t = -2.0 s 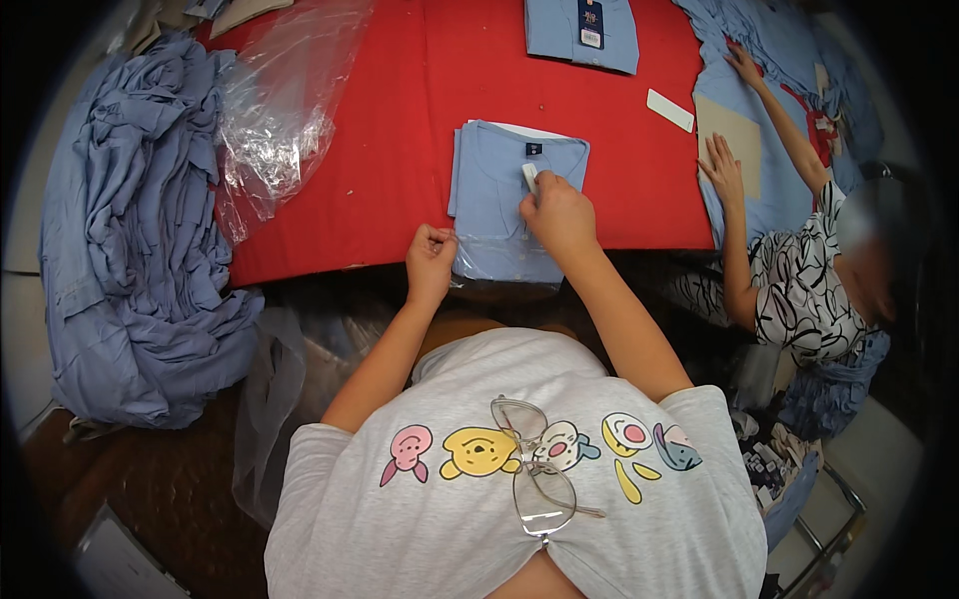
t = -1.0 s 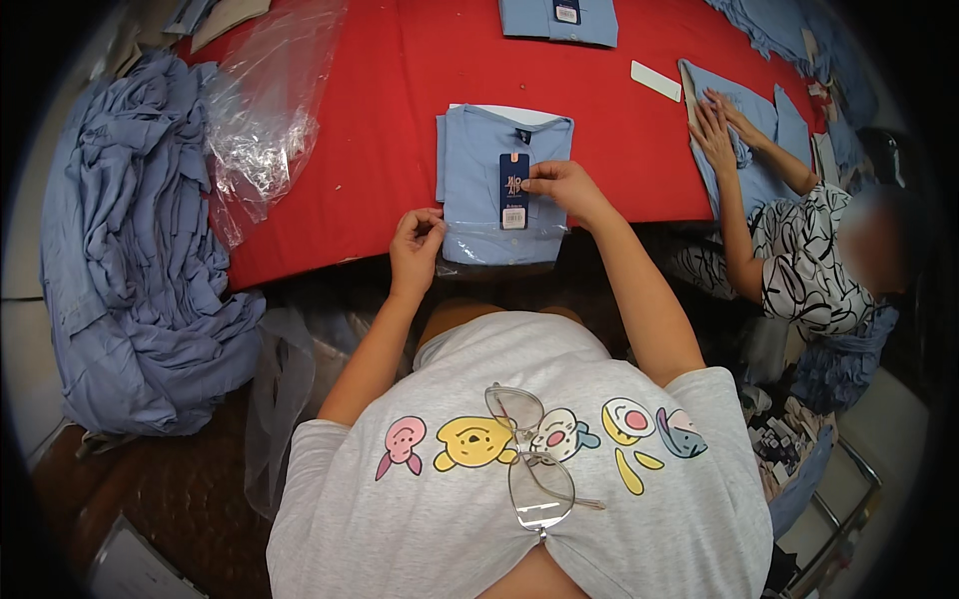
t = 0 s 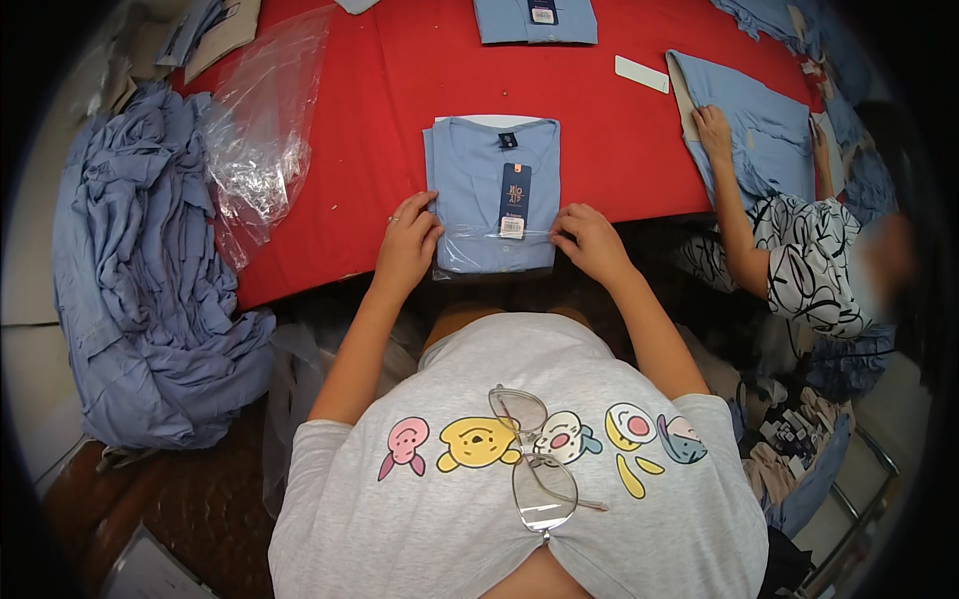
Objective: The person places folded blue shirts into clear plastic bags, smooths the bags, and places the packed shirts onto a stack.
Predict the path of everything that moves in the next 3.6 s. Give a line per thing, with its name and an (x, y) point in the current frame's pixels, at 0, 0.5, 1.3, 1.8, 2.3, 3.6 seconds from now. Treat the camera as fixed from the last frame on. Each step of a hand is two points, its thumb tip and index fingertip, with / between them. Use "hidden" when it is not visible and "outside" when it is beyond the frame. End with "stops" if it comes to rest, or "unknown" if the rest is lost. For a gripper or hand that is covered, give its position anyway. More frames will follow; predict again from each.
folded blue shirt with tag: (494, 195) (488, 177) (493, 174) (495, 206) (496, 203) (487, 223)
clear plastic bag: (493, 255) (494, 228) (499, 224) (500, 237) (500, 238) (480, 235)
left hand: (438, 226)/(433, 222) (435, 199)/(429, 196) (469, 148)/(463, 118) (511, 161)/(512, 134) (444, 246)/(437, 239) (447, 180)/(438, 176)
right hand: (556, 242)/(561, 234) (552, 190)/(556, 187) (547, 174)/(551, 169) (545, 191)/(547, 187) (552, 194)/(555, 186) (556, 233)/(564, 218)

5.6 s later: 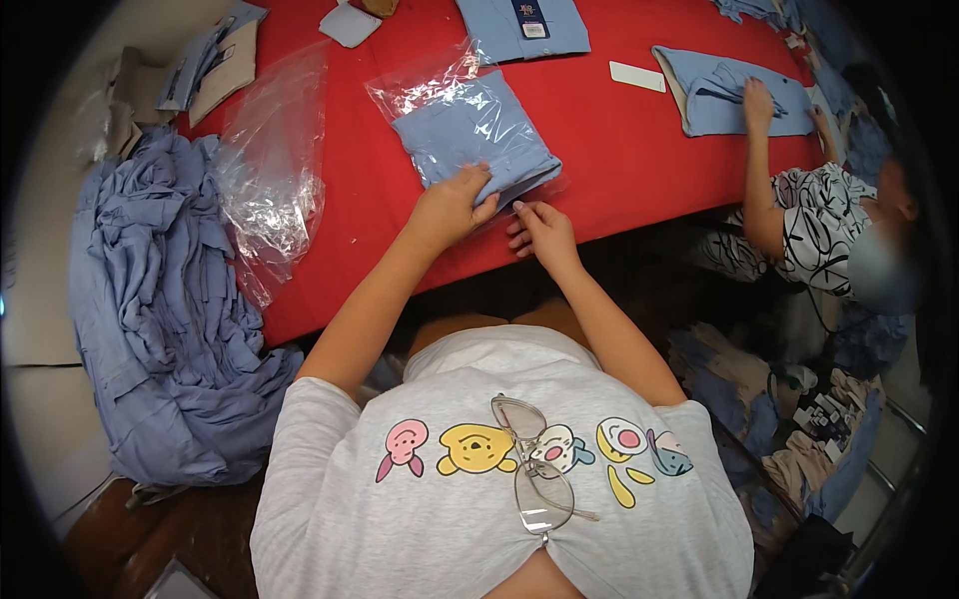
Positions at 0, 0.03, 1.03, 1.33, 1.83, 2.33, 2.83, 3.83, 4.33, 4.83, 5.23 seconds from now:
folded blue shirt with tag: (477, 141) (477, 139) (464, 135) (469, 140) (471, 142) (469, 144) (467, 144) (457, 137) (462, 142) (463, 148) (461, 152)
clear plastic bag: (468, 130) (468, 129) (468, 151) (469, 154) (471, 154) (469, 158) (466, 157) (459, 151) (465, 156) (467, 163) (467, 167)
left hand: (491, 199)/(487, 169) (493, 202)/(489, 170) (434, 196)/(432, 189) (411, 158)/(415, 160) (417, 155)/(418, 163) (421, 161)/(418, 167) (399, 155)/(412, 172) (445, 144)/(430, 111) (485, 117)/(492, 93) (491, 189)/(503, 155) (516, 214)/(531, 179)
right hand: (521, 209)/(515, 218) (516, 206)/(510, 216) (441, 188)/(448, 168) (423, 179)/(438, 169) (427, 173)/(436, 171) (434, 159)/(437, 155) (412, 211)/(408, 164) (443, 186)/(479, 118) (462, 206)/(502, 153) (561, 255)/(558, 242) (550, 233)/(554, 225)

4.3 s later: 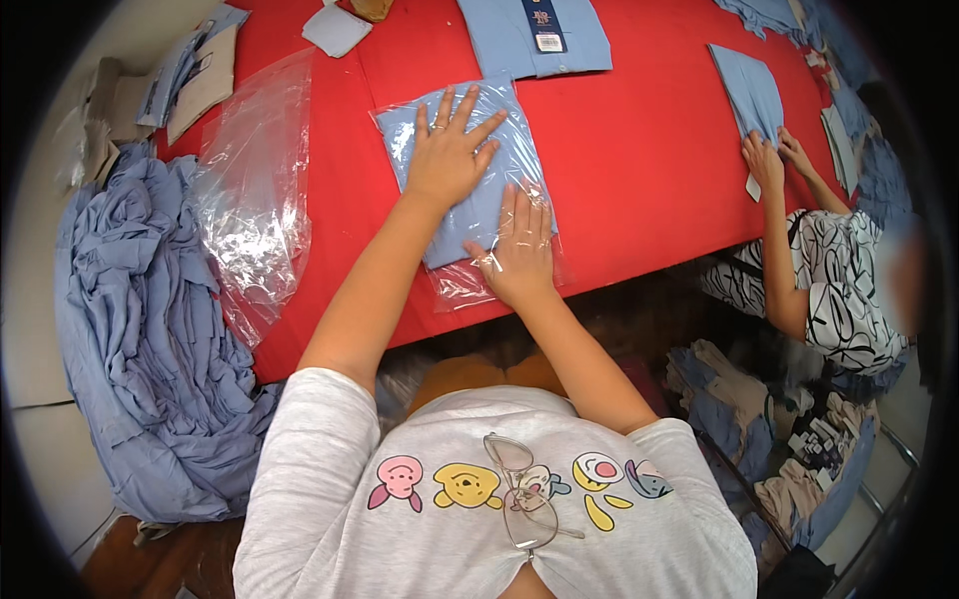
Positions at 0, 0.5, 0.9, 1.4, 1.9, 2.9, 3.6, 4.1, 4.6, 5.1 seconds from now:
folded blue shirt with tag: (468, 171) (469, 179) (467, 185) (468, 181) (468, 184) (466, 191) (471, 196) (476, 200) (476, 203) (479, 208)
clear plastic bag: (470, 187) (474, 198) (473, 201) (474, 202) (474, 206) (469, 224) (477, 217) (481, 220) (481, 222) (484, 229)
left hand: (496, 142)/(504, 112) (499, 228)/(514, 189) (526, 258)/(545, 220) (526, 253)/(542, 215) (490, 200)/(491, 156) (495, 241)/(492, 184) (465, 167)/(455, 128) (472, 175)/(462, 131) (445, 303)/(470, 267) (454, 328)/(473, 303)
right hand: (467, 245)/(513, 187) (572, 307)/(571, 293) (562, 279)/(567, 270) (568, 308)/(567, 302) (482, 301)/(485, 281) (486, 263)/(480, 225) (468, 156)/(468, 117) (464, 168)/(463, 124) (551, 257)/(516, 227) (565, 297)/(526, 287)

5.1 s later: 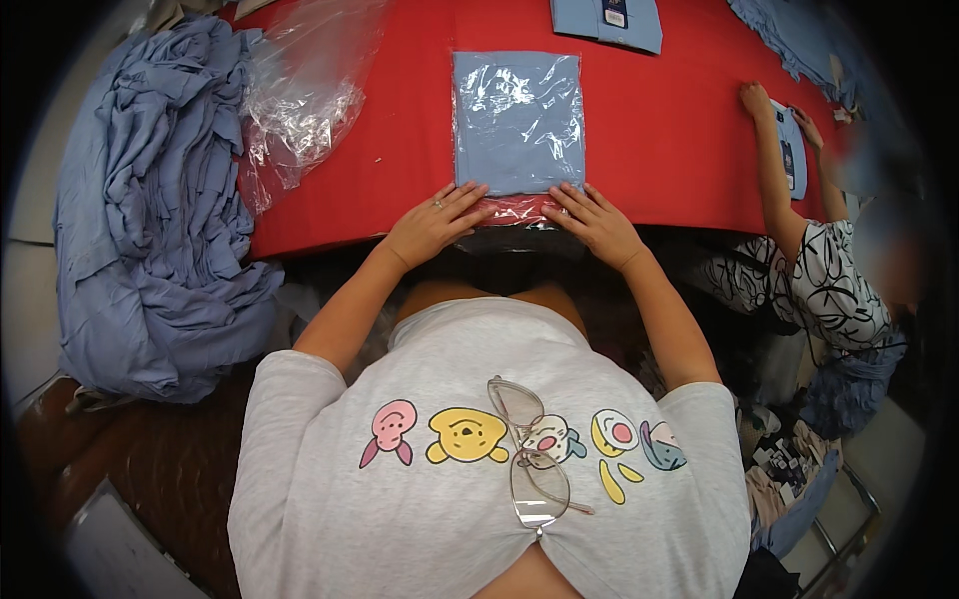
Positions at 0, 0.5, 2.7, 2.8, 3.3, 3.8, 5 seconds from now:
folded blue shirt with tag: (518, 123) (520, 126) (515, 127) (508, 126) (474, 59) (510, 109) outside
clear plastic bag: (518, 142) (520, 146) (515, 127) (508, 126) (474, 59) (510, 109) outside
left hand: (469, 229)/(495, 204) (471, 223)/(483, 202) (541, 125)/(527, 80) (540, 125)/(524, 81) (414, 81)/(470, 76) (461, 132)/(467, 134) (321, 140)/(300, 124)
right hand: (577, 223)/(545, 203) (573, 228)/(563, 206) (552, 68)/(560, 66) (541, 71)/(548, 69) (566, 63)/(550, 37) (598, 133)/(588, 118) (347, 25)/(355, 8)

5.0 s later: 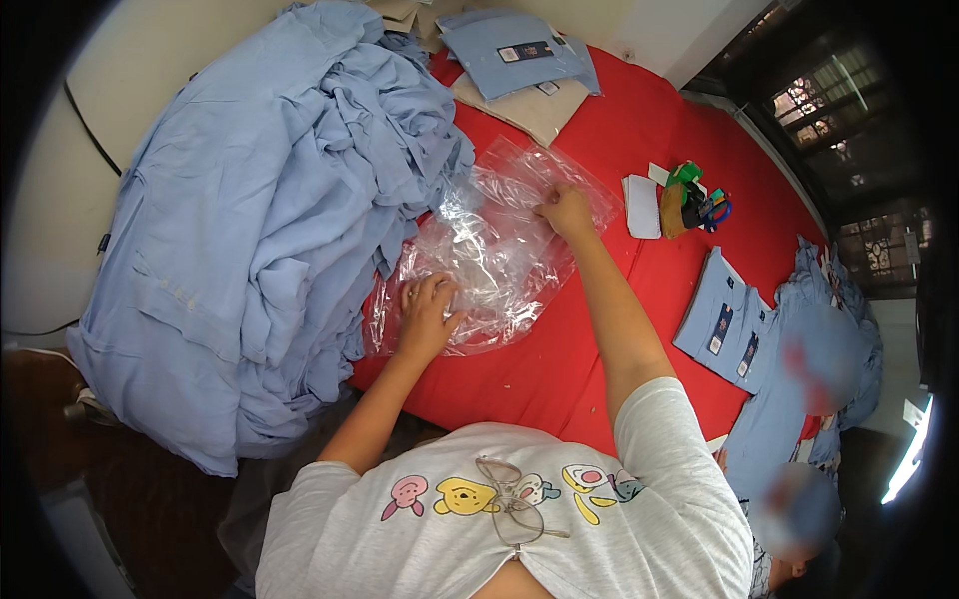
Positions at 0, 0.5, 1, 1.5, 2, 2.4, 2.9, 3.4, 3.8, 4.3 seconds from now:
folded blue shirt with tag: (713, 314) (713, 314) (710, 308) (599, 405) (597, 436) (594, 428) stops
clear plastic bag: (509, 240) (570, 406) (626, 475) (645, 491) (592, 523) (601, 534) (567, 494) (564, 476) (556, 479) (562, 463)
left hand: (463, 314)/(455, 285) (569, 268)/(569, 253) (688, 316)/(672, 305) (566, 424)/(555, 407) (606, 461)/(631, 436) (607, 521)/(627, 498) (541, 496)/(534, 485) (532, 468)/(531, 461) (521, 457)/(522, 451) (539, 426)/(537, 422)
right hand: (541, 206)/(555, 191) (636, 398)/(638, 389) (655, 488)/(654, 480) (673, 501)/(673, 496) (596, 536)/(593, 529) (608, 537)/(600, 529) (601, 494)/(601, 490) (610, 469)/(611, 466) (602, 466)/(602, 463) (611, 457)/(613, 455)

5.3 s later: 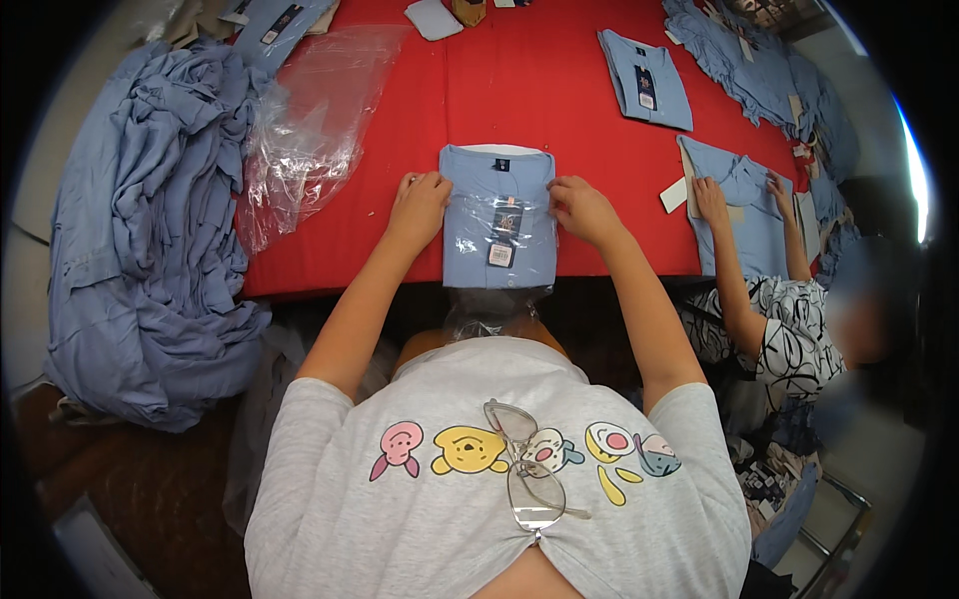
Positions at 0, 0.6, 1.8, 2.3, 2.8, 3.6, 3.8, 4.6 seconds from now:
folded blue shirt with tag: (499, 217) (502, 223) (482, 161) (478, 158) (480, 158) (488, 150) (490, 151) (496, 159)
clear plastic bag: (498, 259) (501, 228) (483, 180) (480, 179) (481, 179) (486, 178) (489, 173) (495, 185)
left hand: (446, 203)/(445, 196) (441, 155)/(432, 157) (493, 151)/(491, 122) (490, 170)/(498, 136) (488, 235)/(509, 201) (495, 215)/(506, 187) (493, 221)/(509, 179) (500, 224)/(517, 182)
right hand: (557, 216)/(556, 208) (552, 157)/(552, 152) (478, 151)/(494, 116) (498, 163)/(504, 128) (540, 258)/(544, 243) (531, 285)/(533, 273) (512, 272)/(519, 253) (479, 289)/(481, 275)

